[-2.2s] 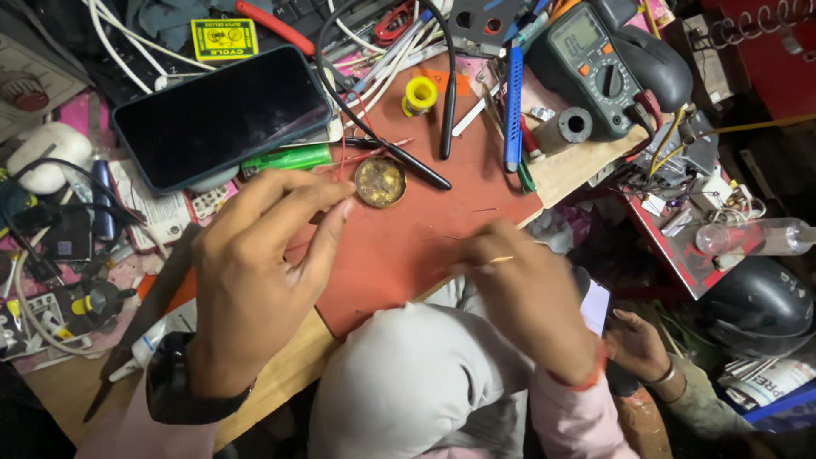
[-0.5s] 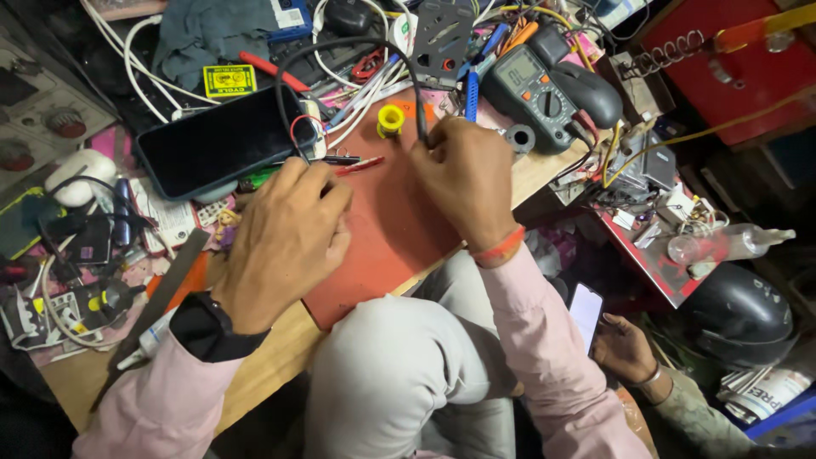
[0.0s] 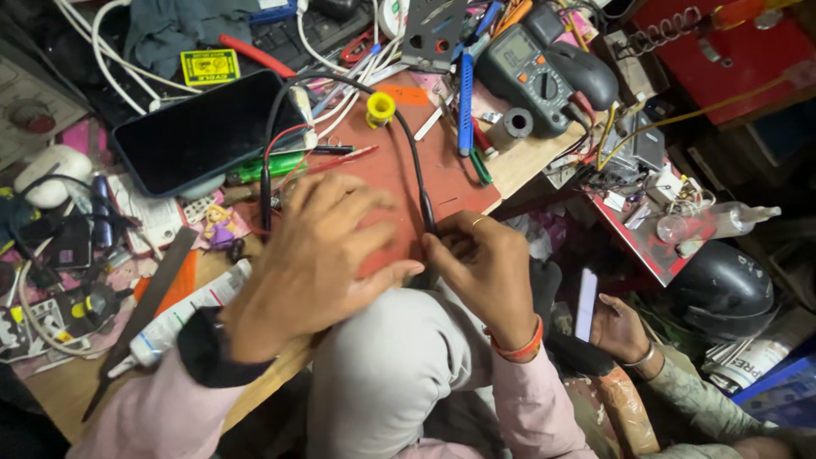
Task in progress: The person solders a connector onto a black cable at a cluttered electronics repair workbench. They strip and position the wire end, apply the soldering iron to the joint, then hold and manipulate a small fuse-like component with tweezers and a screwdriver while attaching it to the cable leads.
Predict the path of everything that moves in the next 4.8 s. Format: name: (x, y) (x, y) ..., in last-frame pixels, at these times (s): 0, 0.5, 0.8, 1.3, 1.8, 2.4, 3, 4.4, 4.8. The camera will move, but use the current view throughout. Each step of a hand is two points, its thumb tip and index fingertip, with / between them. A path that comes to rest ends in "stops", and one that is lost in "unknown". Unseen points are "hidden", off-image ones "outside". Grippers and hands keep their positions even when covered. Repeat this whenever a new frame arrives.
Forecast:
black neckband earphone cable: (329, 75) (354, 81) (331, 63) (325, 51) (327, 49) (323, 51) (347, 63) (366, 74) (361, 66)
blue utility knife: (469, 93) (466, 95) (467, 124) (484, 153) (480, 142) (523, 241) (500, 283) (495, 286) (489, 290)
left hand: (411, 271)/(393, 219) (433, 262)/(432, 191) (428, 241)/(411, 181) (425, 235)/(408, 174) (422, 238)/(414, 174) (427, 241)/(416, 177) stops
right hand: (429, 237)/(440, 229) (460, 126)/(479, 101) (500, 141)/(509, 121) (485, 176)/(500, 155) (482, 168)/(503, 152) (522, 242)/(534, 239) (477, 273)/(474, 255) (471, 272)/(474, 255) (466, 273)/(468, 257)

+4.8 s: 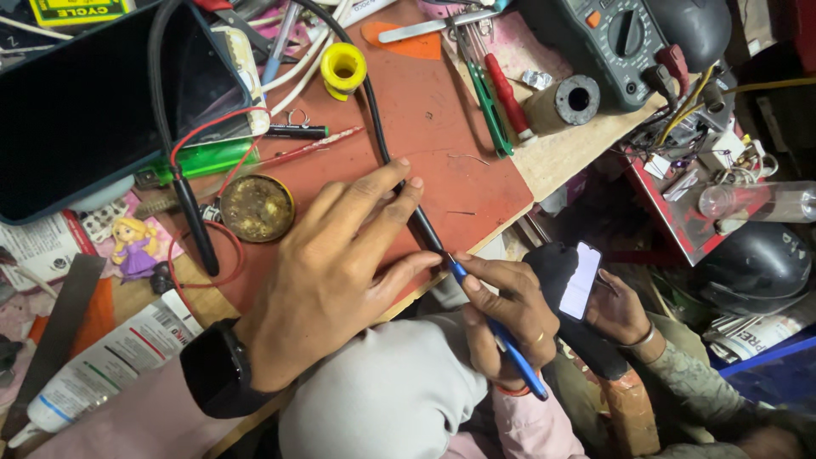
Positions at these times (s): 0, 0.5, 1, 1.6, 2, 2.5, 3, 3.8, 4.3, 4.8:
black neckband earphone cable: (312, 6) (327, 20) outside outside (313, 7) (317, 11) outside (307, 15) (311, 21) (324, 30)
blue utility knife: (497, 326) (499, 313) (526, 296) (488, 319) (488, 315) (508, 303) (507, 309) (482, 309) (464, 288) (467, 295)
left hand: (426, 260)/(415, 184) (423, 265)/(416, 185) (429, 262)/(412, 189) (423, 262)/(417, 185) (427, 263)/(418, 187) (431, 258)/(411, 192) (429, 259)/(414, 188) (424, 272)/(397, 161) (412, 281)/(386, 161) (420, 276)/(394, 170)
right hand: (470, 298)/(475, 281) (465, 283)/(470, 282) (466, 266)/(504, 283) (463, 279)/(467, 283) (464, 279)/(466, 281) (469, 264)/(481, 277) (469, 300)/(474, 280) (455, 278)/(473, 269) (438, 248)/(451, 240) (437, 255)/(443, 234)

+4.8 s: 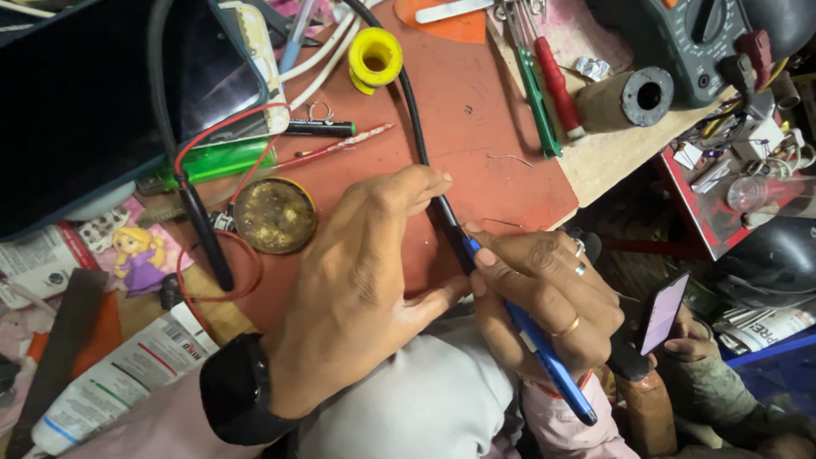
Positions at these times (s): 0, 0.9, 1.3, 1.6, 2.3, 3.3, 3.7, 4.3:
black neckband earphone cable: (360, 8) (404, 83) (408, 91) (409, 92) (409, 83) outside outside outside
blue utility knife: (527, 329) (535, 364) (527, 344) (539, 336) (559, 333) (558, 55) stops
metal tweezers: (459, 8) (459, 8) (459, 8) (459, 8) (459, 8) (543, 10) (596, 11) (549, 196)
left hand: (456, 288)/(437, 177) (455, 285)/(451, 208) (459, 286)/(453, 210) (461, 286)/(451, 211) (469, 286)/(448, 209) (465, 290)/(445, 187) (466, 293)/(439, 176) (459, 299)/(451, 223)
right hand: (476, 267)/(488, 249) (493, 310)/(512, 299) (487, 295)/(507, 301) (499, 294)/(512, 300) (511, 304)/(536, 296) (446, 40)/(434, 4) (570, 37)/(619, 22) (565, 234)/(566, 202)

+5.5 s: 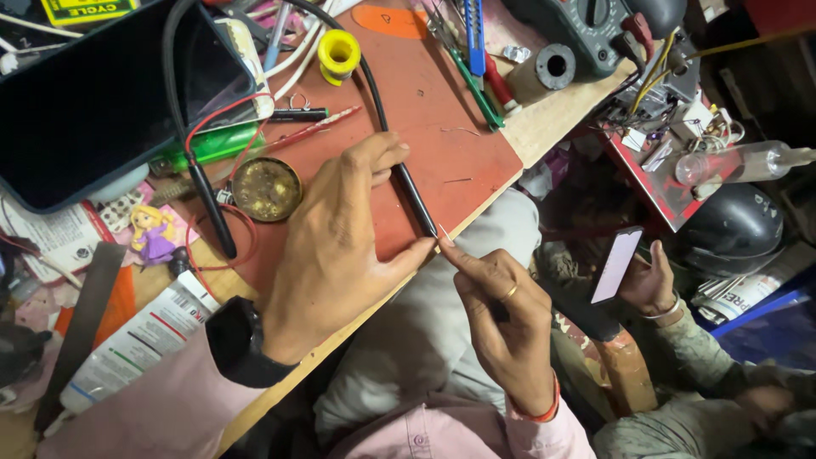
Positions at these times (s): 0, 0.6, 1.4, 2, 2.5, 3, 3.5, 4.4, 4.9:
black neckband earphone cable: (293, 4) (314, 11) (329, 18) (369, 75) (372, 77) (373, 77) (340, 21) (353, 23) (324, 18)
metal tweezers: (451, 245) (443, 224) (445, 223) (446, 222) (447, 225) (447, 231) (461, 201) (487, 210) (511, 133)
black plastic casing half: hidden hidden hidden hidden hidden hidden hidden (438, 187) (430, 74)
left hand: (431, 242)/(391, 140) (421, 247)/(387, 144) (426, 245)/(384, 144) (423, 242)/(383, 145) (427, 242)/(384, 143) (424, 242)/(389, 146) (419, 245)/(390, 141) (390, 238)/(384, 141) (389, 207)/(362, 129)
right hand: (458, 277)/(450, 241) (448, 267)/(440, 221) (457, 271)/(441, 220) (456, 268)/(442, 221) (457, 264)/(435, 214) (464, 275)/(432, 217) (447, 248)/(450, 194) (468, 220)/(480, 173) (489, 111)/(486, 83)

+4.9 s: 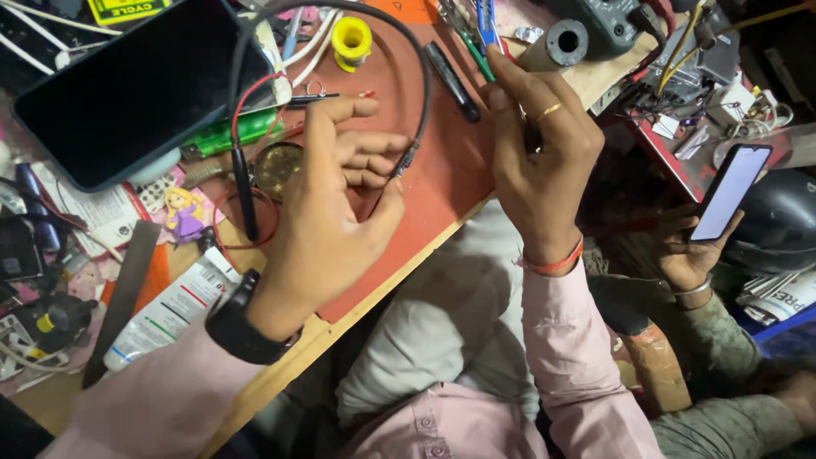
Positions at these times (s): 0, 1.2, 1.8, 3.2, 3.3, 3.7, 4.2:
black neckband earphone cable: (334, 3) (364, 22) (344, 29) (308, 40) (311, 40) (311, 31) (271, 15)
metal tweezers: (520, 108) (449, 115) stops
left hand: (401, 187)/(373, 110) (402, 163)/(404, 143) (397, 156)/(390, 139) (410, 174)/(389, 164) (409, 171)/(386, 163) (407, 169)/(387, 154) (406, 170)/(379, 156)
right hand: (498, 89)/(494, 60) (415, 207)/(427, 178) (427, 186)/(434, 156) (431, 194)/(428, 192) (430, 196)/(427, 194) (432, 195)/(431, 191) (429, 195)/(432, 185)

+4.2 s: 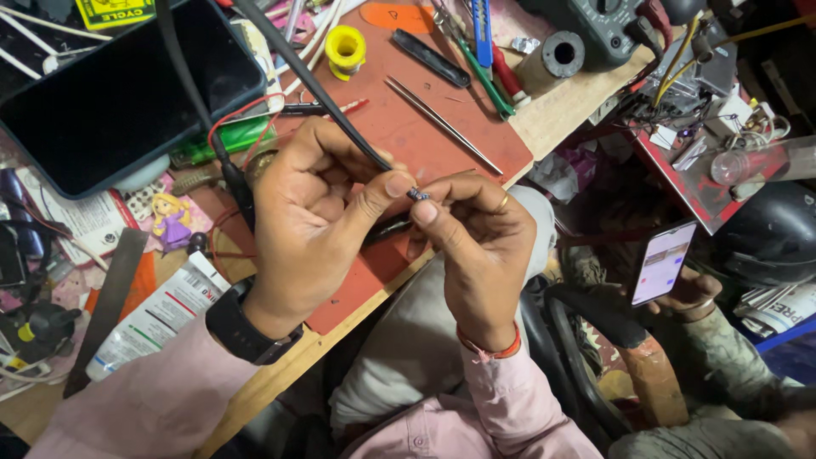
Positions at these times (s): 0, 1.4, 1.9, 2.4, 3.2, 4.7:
black neckband earphone cable: (261, 23) (286, 19) (263, 6) (244, 36) (121, 57) (194, 205)
orange and yellow soldering iron: hidden hidden hidden hidden (483, 251) (617, 290)
left hand: (399, 181)/(371, 167) (401, 173)/(370, 157) (382, 166)/(354, 147) (316, 124)/(296, 107) (250, 93)/(162, 41) (389, 186)/(358, 156)
right hand: (423, 207)/(426, 197) (771, 39)/(784, 35) unknown

